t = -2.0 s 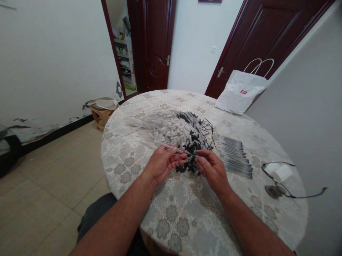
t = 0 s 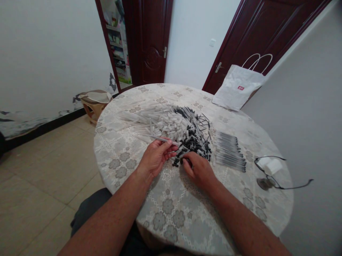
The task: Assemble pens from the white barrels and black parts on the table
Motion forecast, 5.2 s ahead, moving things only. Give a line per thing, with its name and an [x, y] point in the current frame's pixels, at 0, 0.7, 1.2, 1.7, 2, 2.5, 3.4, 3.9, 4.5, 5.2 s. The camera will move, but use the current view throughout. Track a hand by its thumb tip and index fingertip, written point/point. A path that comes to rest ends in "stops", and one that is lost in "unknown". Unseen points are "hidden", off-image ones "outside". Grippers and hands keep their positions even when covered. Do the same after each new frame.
translucent white pen barrel: [163, 141] [175, 146] [176, 145] [176, 147] [177, 148] [177, 148] [176, 149] [176, 148] [177, 149] [196, 144]
small black pen tip: [182, 161] [189, 149] [189, 151] [189, 152] [191, 153] hidden hidden hidden hidden hidden
left hand: [174, 141]/[171, 141] [182, 148]/[179, 145] [183, 148]/[180, 146] [184, 150]/[181, 148] [185, 151]/[183, 149] [186, 152]/[184, 150] [186, 153]/[184, 151] [187, 153]/[184, 151] [184, 151]/[183, 152] [165, 151]/[169, 147]
right hand: [184, 161]/[182, 160] [191, 153]/[187, 149] [188, 154]/[189, 152] [190, 156]/[190, 154] [193, 153]/[190, 159] [192, 155]/[191, 165] [192, 157]/[190, 164] [192, 157]/[190, 162] [191, 157]/[191, 163] [209, 150]/[209, 150]

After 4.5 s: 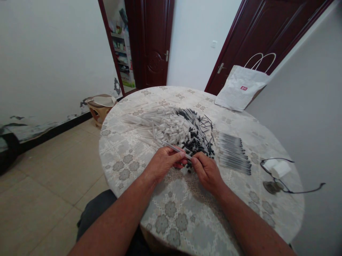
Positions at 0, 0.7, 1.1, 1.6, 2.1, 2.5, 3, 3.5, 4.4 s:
translucent white pen barrel: [179, 151] [198, 145] [196, 152] [198, 147] [184, 151] [184, 148] [180, 150] [183, 150] [232, 147]
translucent pen cap: hidden hidden hidden hidden [164, 140] [167, 142] [167, 142] [171, 143] hidden
left hand: [186, 153]/[185, 154] [167, 153]/[171, 149] [152, 150]/[151, 151] [155, 157]/[155, 157] [164, 138]/[161, 136] [167, 139]/[164, 140] [169, 140]/[167, 140] [171, 140]/[168, 141] [159, 146]/[158, 143]
right hand: [193, 160]/[193, 165] [211, 152]/[211, 151] [211, 156]/[213, 153] [211, 154]/[208, 149] [199, 159]/[195, 153] [200, 159]/[197, 151] [193, 163]/[188, 156] [192, 156]/[187, 154] [236, 150]/[233, 148]

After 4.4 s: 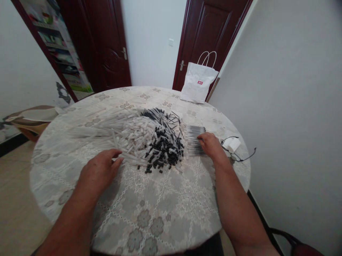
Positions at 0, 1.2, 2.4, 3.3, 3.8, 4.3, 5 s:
translucent white pen barrel: hidden hidden hidden [81, 142] [104, 139] [111, 140] [109, 145]
left hand: [121, 157]/[121, 154] [121, 167]/[124, 161] unknown
right hand: [201, 140]/[198, 139] [186, 144]/[180, 141] [187, 141]/[184, 138] [121, 224]/[104, 220] [140, 191]/[137, 187] [181, 150]/[184, 151] [181, 153]/[179, 152]

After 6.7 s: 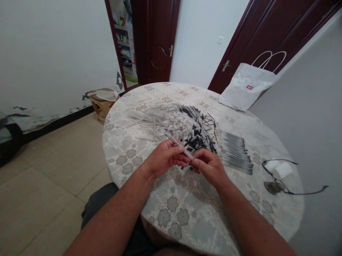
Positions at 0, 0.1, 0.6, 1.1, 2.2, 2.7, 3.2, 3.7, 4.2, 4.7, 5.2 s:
translucent white pen barrel: [180, 146] [179, 145] [156, 129] [155, 130] [164, 135] [176, 140] [178, 141] [178, 142] [179, 143] stops
small black pen tip: hidden hidden hidden hidden [191, 159] [191, 151] [192, 149] [192, 149] [193, 149] [194, 150] [195, 151]
left hand: [186, 148]/[182, 147] [183, 146]/[180, 145] [153, 127]/[154, 129] [153, 126]/[153, 129] [166, 131]/[163, 134] [180, 139]/[178, 142] [182, 140]/[179, 142] [183, 142]/[180, 142] [185, 144]/[182, 144] [185, 143]/[183, 147] [186, 145]/[184, 147]
right hand: [192, 161]/[193, 161] [192, 159]/[194, 161] [188, 159]/[185, 158] [197, 153]/[195, 153] [192, 163]/[191, 163] [196, 152]/[195, 150] [194, 152]/[194, 149] [193, 152]/[193, 149] [193, 152]/[194, 149] [196, 154]/[194, 151] [195, 155]/[195, 152]

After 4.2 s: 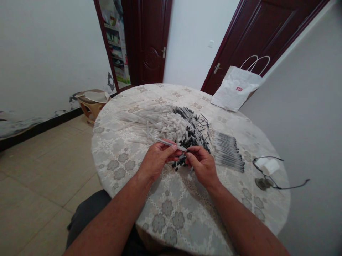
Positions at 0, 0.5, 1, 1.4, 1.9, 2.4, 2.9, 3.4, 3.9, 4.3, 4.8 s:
translucent white pen barrel: [173, 145] [173, 146] [174, 147] [173, 146] [173, 146] [173, 147] [172, 148] [185, 137] [186, 141] [175, 147] [175, 145]
left hand: [179, 146]/[176, 146] [179, 145]/[177, 149] [180, 147]/[177, 149] [179, 147]/[176, 149] [180, 148]/[177, 149] [180, 149]/[178, 151] [179, 150]/[178, 152] [161, 165]/[165, 162] [165, 161]/[165, 160] [159, 135]/[158, 137] [158, 134]/[156, 132]
right hand: [187, 153]/[188, 151] [190, 156]/[188, 152] [189, 157]/[189, 154] [191, 156]/[188, 157] [190, 157]/[188, 157] [189, 157]/[188, 161] [186, 158]/[183, 157] [196, 152]/[195, 149] [195, 153]/[194, 151] [188, 160]/[186, 157] [189, 159]/[187, 156]

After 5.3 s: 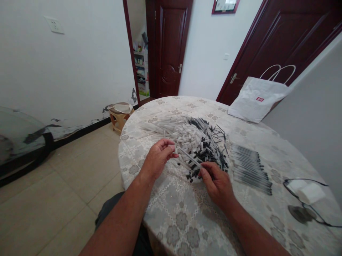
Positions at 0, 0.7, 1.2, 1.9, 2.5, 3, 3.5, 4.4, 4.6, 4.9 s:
translucent white pen barrel: [189, 156] [188, 160] [187, 159] [228, 164] [249, 165] hidden hidden hidden hidden hidden
translucent pen cap: [175, 146] [176, 147] [176, 148] [218, 161] hidden hidden hidden hidden hidden hidden
left hand: [176, 147]/[175, 144] [178, 145]/[179, 142] [180, 146]/[180, 145] [193, 161]/[191, 158] [175, 155]/[174, 151] [173, 158]/[173, 153] [172, 161]/[173, 156] [176, 161]/[178, 159] stops
right hand: [202, 170]/[200, 168] [196, 174]/[192, 165] [197, 170]/[192, 169] [231, 166]/[228, 165] [253, 168]/[247, 165] [254, 170]/[248, 167] [229, 165]/[230, 167] [225, 166]/[228, 171] [227, 163]/[229, 167] [227, 160]/[227, 163]

